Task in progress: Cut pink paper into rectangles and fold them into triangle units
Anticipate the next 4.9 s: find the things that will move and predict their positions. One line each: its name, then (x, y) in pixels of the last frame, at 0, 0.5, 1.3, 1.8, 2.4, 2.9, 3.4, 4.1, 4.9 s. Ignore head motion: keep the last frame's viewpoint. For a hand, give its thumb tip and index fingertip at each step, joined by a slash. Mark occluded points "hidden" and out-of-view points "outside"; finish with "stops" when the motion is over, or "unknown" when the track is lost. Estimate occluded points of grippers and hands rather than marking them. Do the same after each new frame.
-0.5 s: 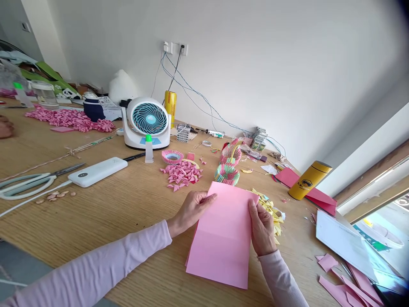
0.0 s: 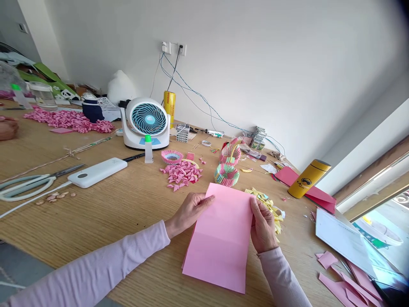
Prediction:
pink paper sheets: (220, 235) (223, 237) (223, 212) (226, 200) (225, 202) (226, 200) (228, 201) (226, 198) (223, 195)
left hand: (215, 198)/(198, 206) (216, 199)/(198, 207) (216, 206)/(197, 212) (218, 217)/(216, 219) (214, 202)/(202, 213) (215, 202)/(210, 211) (218, 219)/(218, 210) (211, 198)/(201, 207) (205, 193)/(197, 202)
right hand: (252, 200)/(246, 199) (253, 197)/(250, 202) (240, 205)/(234, 210) (240, 208)/(236, 209) (240, 210)/(234, 212) (237, 213)/(235, 208) (239, 212)/(237, 208) (241, 209)/(240, 219) (235, 212)/(232, 216)

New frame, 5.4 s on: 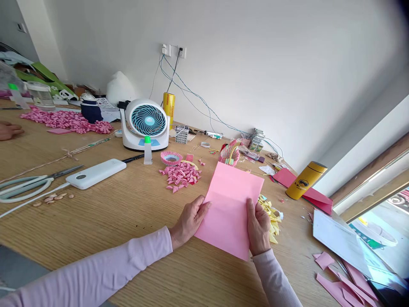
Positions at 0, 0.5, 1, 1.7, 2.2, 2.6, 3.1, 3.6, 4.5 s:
pink paper sheets: (229, 209) (227, 216) (228, 214) (214, 243) (228, 211) (225, 220) (224, 226) (221, 233) (221, 242)
left hand: (209, 204)/(200, 212) (210, 199)/(199, 208) (211, 203)/(204, 209) (209, 218)/(204, 219) (211, 214)/(208, 211) (205, 213)/(183, 214) (205, 211)/(184, 210) (206, 213)/(183, 214) (209, 218)/(188, 220)
right hand: (250, 202)/(242, 206) (245, 208)/(238, 209) (242, 213)/(237, 210) (241, 228)/(235, 226) (253, 217)/(249, 213) (249, 226)/(245, 223) (248, 229)/(242, 229) (246, 225)/(243, 225) (211, 205)/(217, 214)

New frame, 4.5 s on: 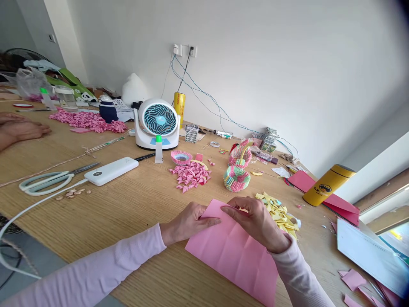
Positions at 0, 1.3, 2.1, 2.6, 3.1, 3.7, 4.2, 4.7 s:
pink paper sheets: (235, 249) (231, 254) (236, 257) (231, 253) (233, 246) (236, 224) (247, 249) (246, 237)
left hand: (221, 221)/(199, 222) (214, 245)/(223, 238) (227, 277)/(253, 279) (215, 218)/(217, 211) unknown
right hand: (223, 208)/(229, 218) (217, 213)/(219, 218) (215, 214)/(218, 217) (218, 210)/(219, 216) (230, 204)/(230, 209) (264, 202)/(260, 206) (273, 217)/(270, 221) (272, 212)/(271, 219)

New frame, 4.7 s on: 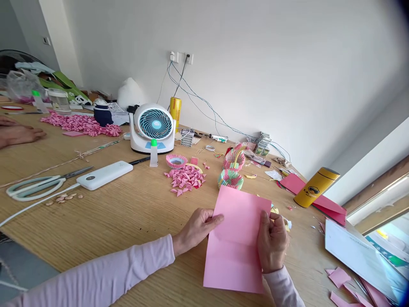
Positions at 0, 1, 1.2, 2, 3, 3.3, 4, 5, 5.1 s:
pink paper sheets: (238, 238) (236, 239) (237, 233) (249, 229) (241, 256) (230, 252) (212, 233) (209, 240) (206, 242)
left hand: (224, 218)/(205, 224) (224, 218)/(204, 223) (220, 214)/(205, 222) (226, 229)/(212, 237) (214, 210)/(202, 216) (216, 219)/(212, 222) (208, 243)/(214, 223) (206, 230)/(206, 210) (204, 229)/(204, 212)
right hand: (262, 213)/(261, 220) (261, 213)/(261, 220) (263, 212)/(263, 219) (278, 209)/(278, 217) (251, 213)/(256, 222) (227, 210)/(228, 215) (206, 247)/(202, 223) (219, 229)/(222, 209) (220, 229)/(222, 214)

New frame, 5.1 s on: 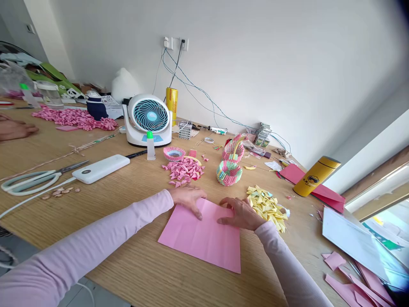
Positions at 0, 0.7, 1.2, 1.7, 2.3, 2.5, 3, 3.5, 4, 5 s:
pink paper sheets: (204, 232) (231, 212) (231, 215) (234, 219) (230, 225) (225, 223) (236, 215) (236, 203) (239, 203) (238, 210)
right hand: (219, 220)/(221, 205) (248, 217)/(242, 215) (249, 220)/(245, 219) (255, 222)/(252, 222) (254, 225)/(258, 229) (259, 235)/(253, 231) (241, 186)/(229, 188) (260, 173)/(248, 174) (260, 175)/(253, 176) (260, 184)/(255, 190)

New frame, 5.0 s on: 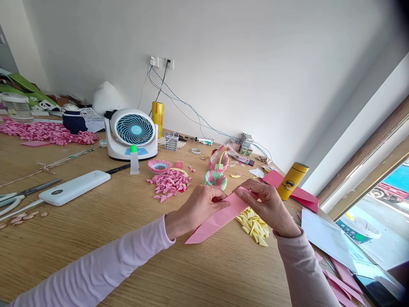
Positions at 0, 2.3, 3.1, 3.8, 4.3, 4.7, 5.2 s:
pink paper sheets: (220, 218) (217, 234) (200, 255) (210, 226) (215, 227) (215, 225) (217, 223)
left hand: (233, 203)/(221, 210) (194, 222)/(196, 226) (208, 233)/(214, 237) (210, 214)/(213, 213) (206, 215)/(194, 218) (200, 209)/(189, 219) (192, 205)/(184, 215)
right hand: (238, 192)/(235, 198) (240, 233)/(236, 227) (228, 230)/(231, 233) (215, 217)/(219, 228) (224, 223)/(226, 232) (229, 228)/(231, 214) (240, 225)/(238, 226)

